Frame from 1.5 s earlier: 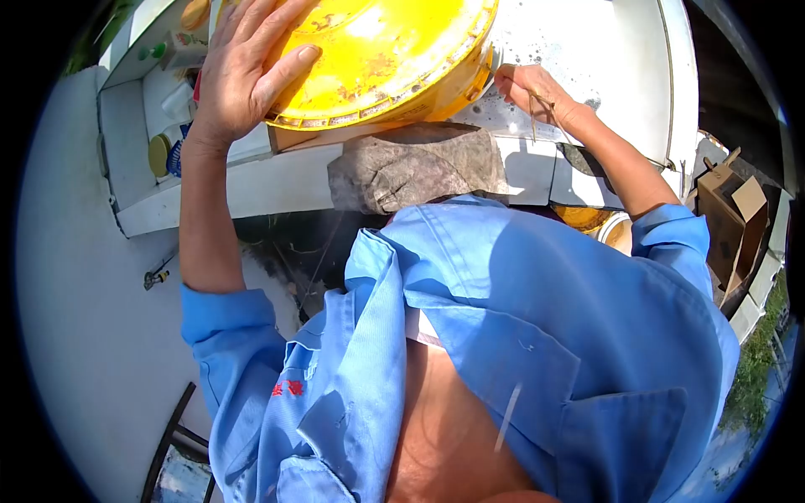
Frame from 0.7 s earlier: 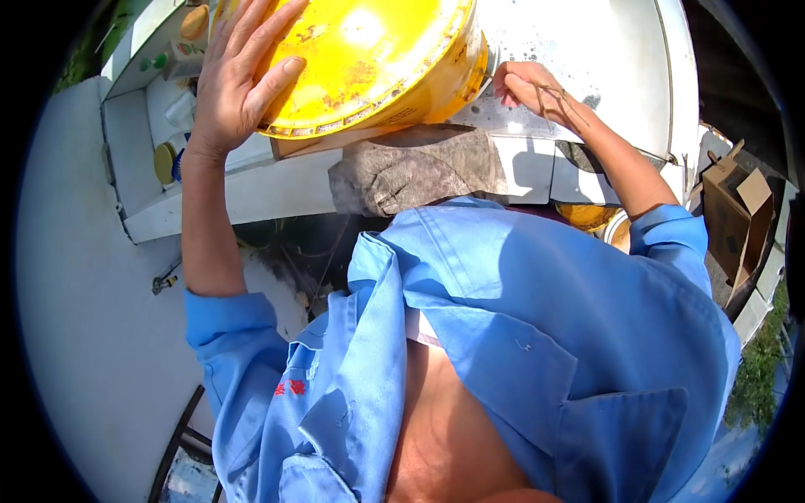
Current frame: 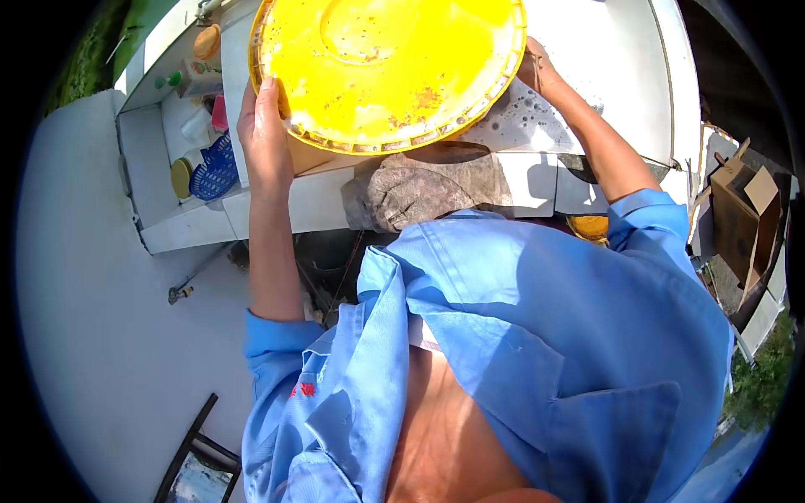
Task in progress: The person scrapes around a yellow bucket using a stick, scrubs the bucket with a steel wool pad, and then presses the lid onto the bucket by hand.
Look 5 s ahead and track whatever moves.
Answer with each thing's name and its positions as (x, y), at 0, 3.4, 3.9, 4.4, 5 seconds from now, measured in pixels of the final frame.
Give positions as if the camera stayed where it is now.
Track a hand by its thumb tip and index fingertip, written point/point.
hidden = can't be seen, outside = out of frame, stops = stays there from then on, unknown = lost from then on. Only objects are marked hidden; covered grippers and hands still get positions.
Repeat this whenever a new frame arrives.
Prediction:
yellow plastic bucket: (387, 65) hidden hidden (359, 99) (359, 94)
thin forked stick: (536, 63) hidden hidden (476, 100) (492, 84)

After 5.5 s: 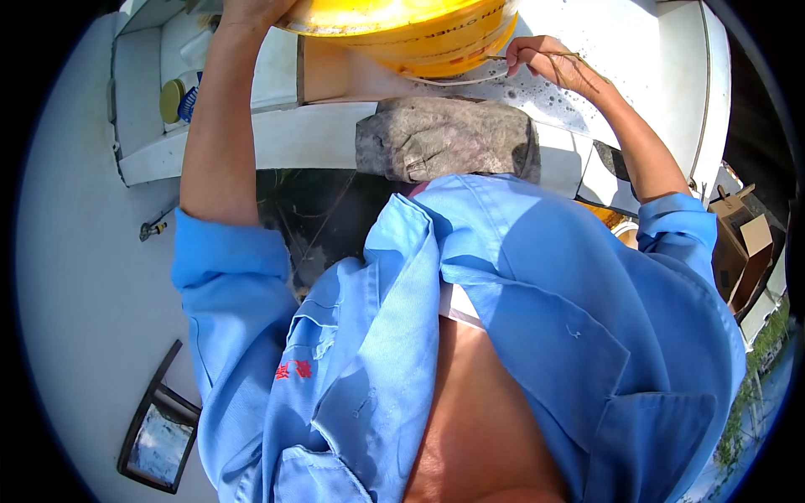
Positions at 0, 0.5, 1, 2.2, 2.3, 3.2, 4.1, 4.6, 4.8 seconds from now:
yellow plastic bucket: (410, 25) (411, 30) (406, 25) outside outside (413, 0) outside (414, 9) (412, 13)
thin forked stick: (543, 53) (542, 52) (532, 59) (570, 17) (572, 12) (565, 6) (600, 32) (601, 60) (570, 38)
right hand: (519, 50)/(513, 60) (518, 51)/(508, 63) (501, 55)/(495, 63) (551, 14)/(539, 24) (552, 13)/(540, 22) (536, 17)/(531, 27) (593, 25)/(592, 29) (584, 31)/(571, 32) (569, 14)/(552, 16)

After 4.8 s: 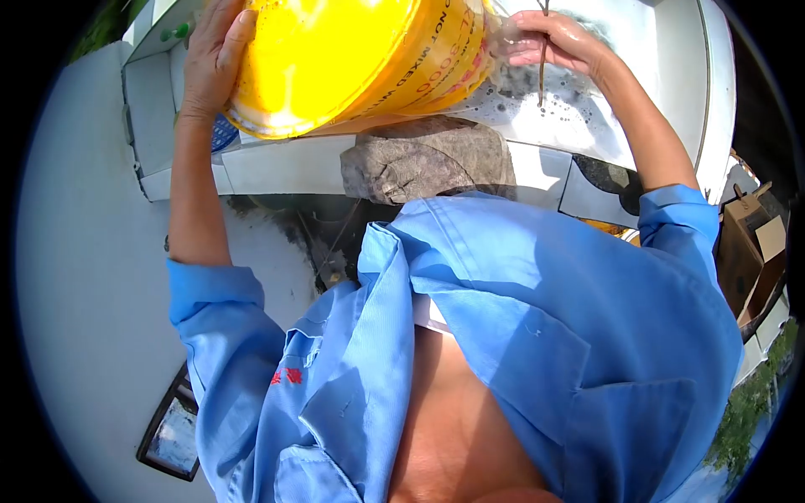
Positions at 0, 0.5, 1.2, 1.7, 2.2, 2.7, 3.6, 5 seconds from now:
yellow plastic bucket: (365, 53) (356, 62) (360, 40) (369, 49) (406, 36) (366, 85) (345, 105) (340, 100)
thin forked stick: (543, 44) (632, 61) (509, 26) (552, 48) (552, 60) (594, 56) (530, 40) (510, 25)
left hand: (249, 14)/outside (244, 12)/outside (247, 10)/outside (200, 45)/(204, 26) (297, 67)/(244, 14) (286, 7)/(250, 7) (250, 4)/(227, 25) (247, 4)/(217, 28)
right hand: (539, 19)/(522, 23) (604, 45)/(593, 41) (492, 19)/(488, 27) (542, 25)/(535, 40) (540, 35)/(534, 52) (573, 30)/(565, 57) (491, 45)/(495, 67) (481, 29)/(486, 57)

